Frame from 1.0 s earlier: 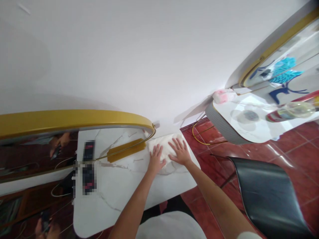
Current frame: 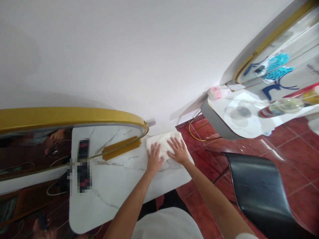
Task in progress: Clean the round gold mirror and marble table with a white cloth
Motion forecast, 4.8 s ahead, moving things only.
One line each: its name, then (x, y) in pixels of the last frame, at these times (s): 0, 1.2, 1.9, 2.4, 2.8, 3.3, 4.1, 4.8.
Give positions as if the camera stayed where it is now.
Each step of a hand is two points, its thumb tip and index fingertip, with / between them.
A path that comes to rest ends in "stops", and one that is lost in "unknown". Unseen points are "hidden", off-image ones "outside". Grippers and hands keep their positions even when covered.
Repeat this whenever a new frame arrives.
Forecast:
folded white cloth: (165, 147) (128, 192) (124, 172) (125, 175) (132, 190) (122, 169) (111, 198) (104, 200)
left hand: (161, 157)/(160, 145) (121, 202)/(123, 190) (119, 178)/(119, 168) (120, 182)/(120, 172) (126, 198)/(126, 186) (115, 175)/(115, 167) (101, 207)/(102, 196) (98, 208)/(97, 196)
right hand: (169, 152)/(168, 141) (134, 206)/(128, 191) (128, 180)/(123, 168) (131, 183)/(125, 172) (138, 198)/(132, 185) (127, 176)/(121, 165) (117, 211)/(111, 193) (113, 212)/(105, 198)

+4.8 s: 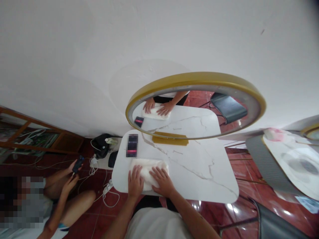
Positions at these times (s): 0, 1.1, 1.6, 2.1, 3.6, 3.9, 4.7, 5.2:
folded white cloth: (148, 173) (152, 149) (154, 151) (166, 170) (174, 182) (162, 179) (133, 175) (171, 177)
left hand: (140, 177)/(142, 167) (149, 147)/(150, 140) (149, 149)/(150, 142) (158, 169)/(162, 160) (166, 184)/(168, 173) (153, 180)/(156, 171) (127, 177)/(127, 166) (162, 179)/(165, 168)
right hand: (153, 188)/(151, 172) (151, 164)/(155, 150) (154, 166)/(156, 152) (173, 188)/(172, 169) (179, 192)/(178, 178) (167, 189)/(165, 175) (141, 185)/(138, 172) (179, 189)/(175, 176)

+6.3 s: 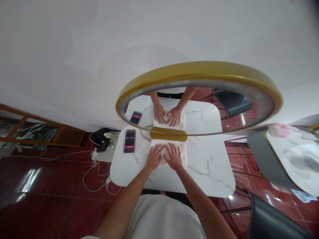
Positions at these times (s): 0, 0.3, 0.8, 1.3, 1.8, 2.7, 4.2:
folded white cloth: (167, 153) (169, 157) (192, 177) (211, 179) (209, 158) (209, 144) (171, 178)
left hand: (160, 155)/(164, 147) (162, 161)/(166, 152) (184, 182)/(189, 171) (206, 185)/(209, 173) (203, 163)/(206, 154) (202, 149)/(203, 140) (163, 185)/(167, 174)
right hand: (165, 155)/(166, 145) (168, 161)/(168, 151) (192, 183)/(193, 172) (210, 185)/(211, 173) (209, 164)/(210, 153) (208, 148)/(210, 139) (173, 185)/(173, 173)

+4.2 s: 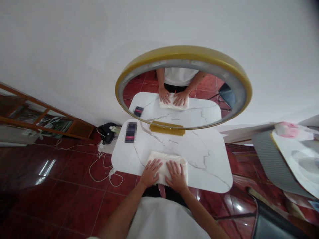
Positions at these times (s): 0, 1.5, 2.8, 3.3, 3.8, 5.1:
folded white cloth: (166, 168) (165, 147) (164, 150) (163, 163) (163, 163) (164, 145)
left hand: (157, 173)/(162, 163) (161, 148)/(163, 139) unknown
right hand: (168, 175)/(168, 163) (165, 154)/(167, 141) (164, 157)/(166, 144) (164, 168)/(165, 155) (163, 166)/(165, 155) unknown

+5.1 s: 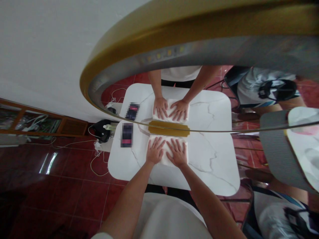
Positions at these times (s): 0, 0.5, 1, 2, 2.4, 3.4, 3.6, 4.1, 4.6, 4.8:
folded white cloth: (166, 150) (166, 148) (167, 148) (165, 171) (165, 173) (167, 157) (167, 152) (168, 148) (167, 148) (166, 151)

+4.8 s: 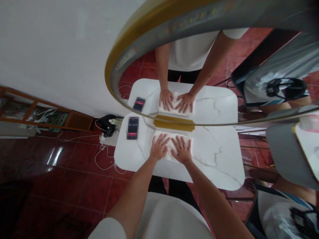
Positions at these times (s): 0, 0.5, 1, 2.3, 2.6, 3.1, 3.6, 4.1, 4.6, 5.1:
folded white cloth: (171, 145) (166, 161) (165, 162) (170, 142) (167, 149) (150, 158) (132, 155) (140, 157) (152, 154) (154, 143)
left hand: (167, 147)/(170, 138) (162, 162)/(165, 152) (161, 162)/(165, 153) unknown
right hand: (172, 151)/(173, 140) (168, 165)/(168, 153) (169, 165)/(168, 154) (171, 147)/(172, 136) (167, 154)/(168, 142) (153, 162)/(152, 150) unknown

